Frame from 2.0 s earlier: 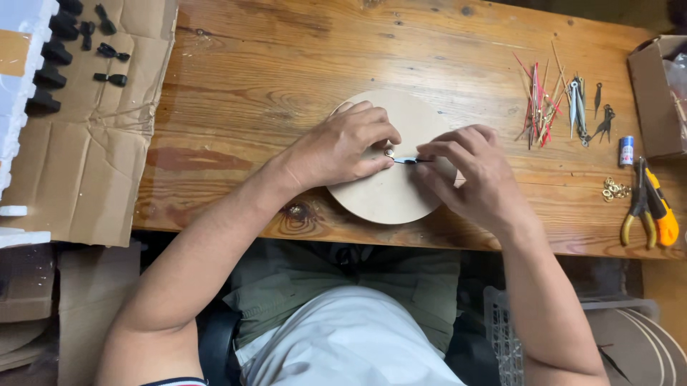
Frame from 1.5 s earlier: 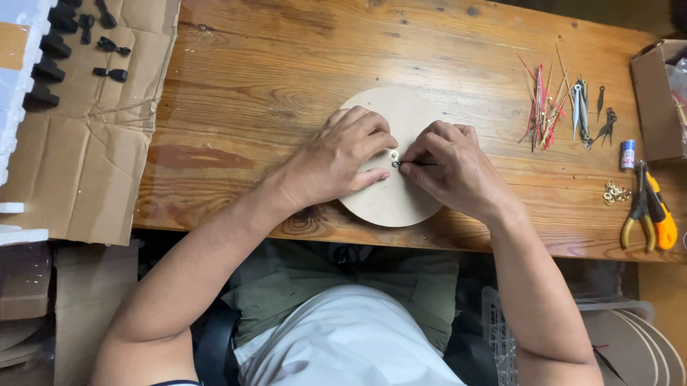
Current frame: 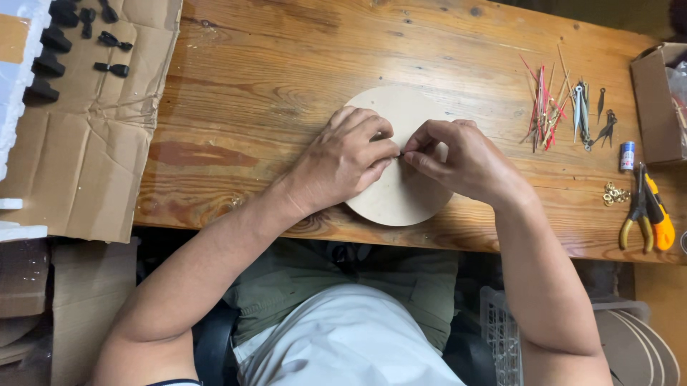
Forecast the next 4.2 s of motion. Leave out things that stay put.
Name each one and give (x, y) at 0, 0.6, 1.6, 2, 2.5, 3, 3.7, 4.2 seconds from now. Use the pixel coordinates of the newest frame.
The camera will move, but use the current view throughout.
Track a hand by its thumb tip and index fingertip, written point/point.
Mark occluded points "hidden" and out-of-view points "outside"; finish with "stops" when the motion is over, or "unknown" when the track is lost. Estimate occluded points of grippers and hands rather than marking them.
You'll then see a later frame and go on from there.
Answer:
black pointed clock hand: (408, 157) hidden (409, 154) (410, 155) (423, 164) stops

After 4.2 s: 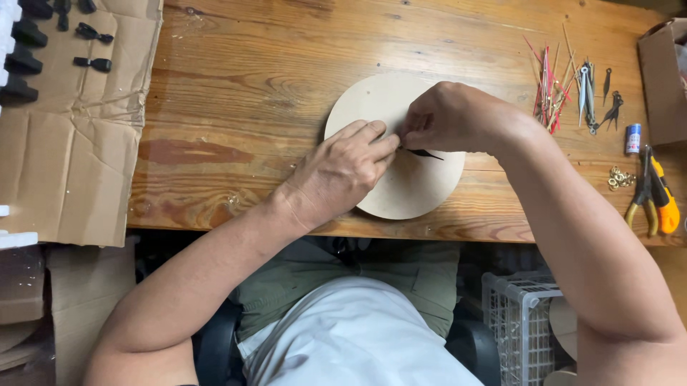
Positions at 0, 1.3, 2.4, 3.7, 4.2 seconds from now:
round wooden clock face: (395, 146) (392, 146) (394, 147) (432, 125) (435, 124)
black pointed clock hand: (422, 152) (418, 148) (417, 148) (449, 114) (452, 113)
left hand: (383, 150)/(385, 156) (387, 156)/(383, 158) (393, 197)/(390, 148) (408, 153)/(423, 114) (405, 141)/(426, 116)
right hand: (400, 145)/(412, 140) (409, 157)/(413, 142) (411, 179)/(428, 127) (466, 168)/(487, 102) (470, 169)/(490, 101)

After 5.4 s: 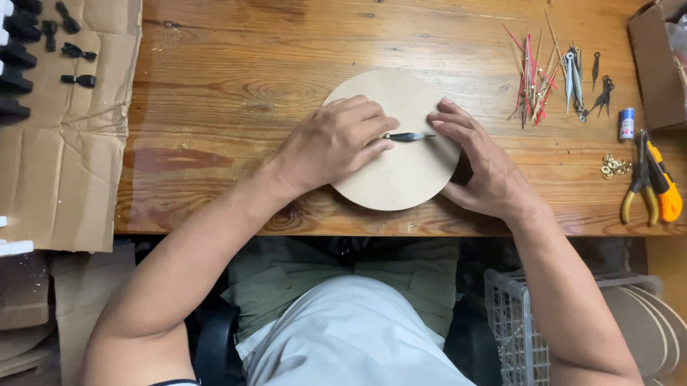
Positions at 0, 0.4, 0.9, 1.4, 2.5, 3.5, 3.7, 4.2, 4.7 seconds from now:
round wooden clock face: (390, 140) (388, 141) (385, 140) (385, 140) (385, 140) (403, 115) stops
black pointed clock hand: (409, 137) (412, 141) (413, 141) (412, 140) (411, 141) (427, 106) stops
left hand: (389, 147)/(393, 125) (410, 152)/(400, 136) (412, 146)/(407, 142) (411, 142)/(409, 143) (407, 150)/(406, 137) (353, 153)/(342, 70) stops
right hand: (430, 176)/(433, 126) (458, 164)/(442, 127) (435, 134)/(437, 131) (430, 134)/(436, 130) (446, 130)/(441, 119) (464, 157)/(470, 98) (459, 147)/(458, 97) (460, 135)/(439, 104) (453, 135)/(439, 105)

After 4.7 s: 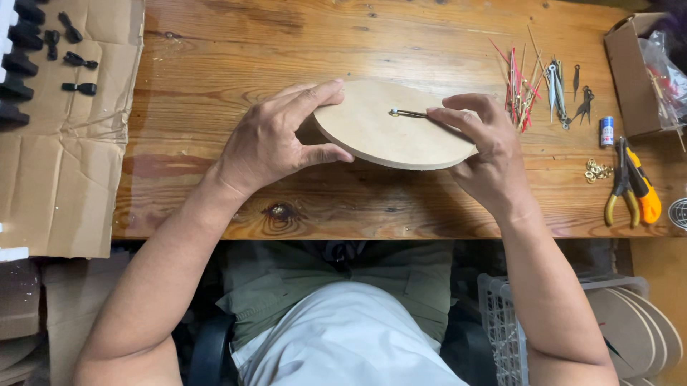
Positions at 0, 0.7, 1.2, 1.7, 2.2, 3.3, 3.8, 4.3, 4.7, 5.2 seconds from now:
round wooden clock face: (395, 123) (392, 136) (388, 149) stops
black pointed clock hand: (415, 114) (412, 126) (408, 145) stops
left hand: (350, 163)/(338, 82) (350, 193)/(339, 113) (357, 223)/(352, 142) (387, 152)/(382, 146) (388, 150)/(383, 148) (387, 150)/(382, 149) (387, 159)/(374, 151) (388, 159)/(376, 154) (380, 164)/(370, 164) (383, 236)/(388, 149)
right hand: (445, 142)/(431, 113) (436, 156)/(432, 114) (412, 207)/(420, 147) (404, 229)/(416, 143) (402, 226)/(411, 147) (394, 229)/(400, 145) (390, 228)/(393, 147) (389, 228)/(394, 147) (388, 226)/(394, 149) (408, 229)/(434, 131)

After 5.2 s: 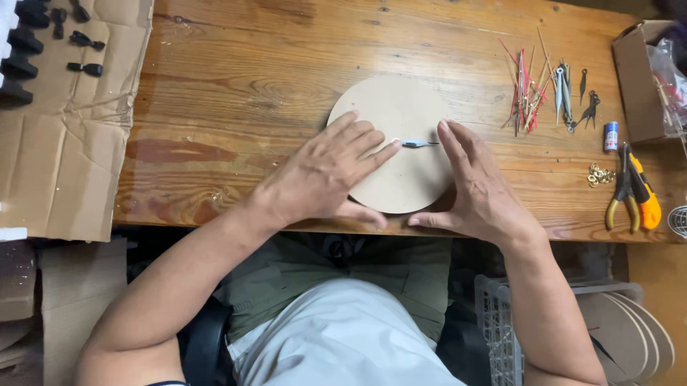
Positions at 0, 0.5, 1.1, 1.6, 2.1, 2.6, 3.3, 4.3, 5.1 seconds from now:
round wooden clock face: (393, 144) (406, 126) (410, 115) (393, 139) (394, 141) (393, 141) (393, 141) (391, 139) (400, 115)
black pointed clock hand: (416, 144) (427, 116) (428, 105) (414, 136) (406, 140) (416, 142) (414, 143) (413, 140) (421, 107)
left hand: (388, 231)/(396, 143) (380, 182)/(380, 86) (381, 165)/(376, 90) (367, 206)/(365, 145) (387, 139)/(383, 138) (388, 142)/(385, 139) (387, 144)/(381, 144) (347, 218)/(365, 120) (369, 157)/(344, 82)
right hand: (412, 226)/(444, 127) (437, 186)/(496, 90) (444, 167)/(487, 83) (412, 211)/(442, 133) (400, 177)/(407, 139) (398, 178)/(398, 141) (395, 179)/(398, 140) (417, 211)/(452, 112) (441, 171)/(476, 85)

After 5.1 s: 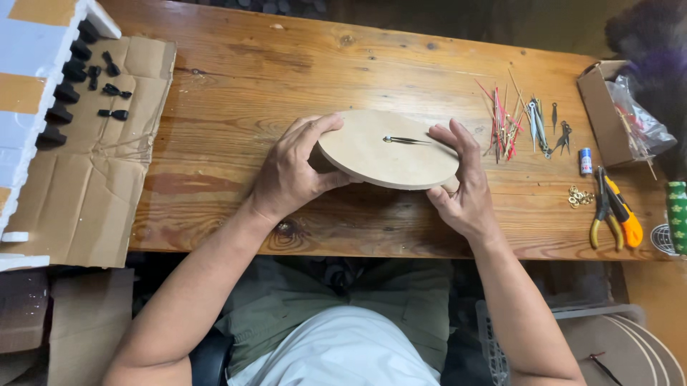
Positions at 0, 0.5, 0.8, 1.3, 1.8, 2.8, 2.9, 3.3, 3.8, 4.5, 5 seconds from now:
round wooden clock face: (389, 148) (391, 152) (393, 154) (393, 154) (391, 155) (380, 162) stops
black pointed clock hand: (407, 140) (409, 144) (410, 146) (412, 147) (409, 146) (400, 162) stops
left hand: (362, 184)/(339, 121) (366, 184)/(346, 131) (368, 184)/(347, 138) (368, 183)/(346, 141) (367, 188)/(347, 146) (348, 228)/(350, 157) (351, 225)/(349, 157) (358, 201)/(351, 153) (356, 179)/(346, 145) (353, 180)/(342, 150) (353, 178)/(342, 151)
right hand: (427, 196)/(453, 121) (425, 199)/(454, 129) (427, 198)/(455, 129) (429, 198)/(455, 129) (430, 199)/(449, 128) (405, 227)/(415, 150) (405, 227)/(415, 151) (446, 170)/(446, 168) (558, 154)/(563, 150) (555, 153)/(555, 155) (566, 155)/(565, 157)

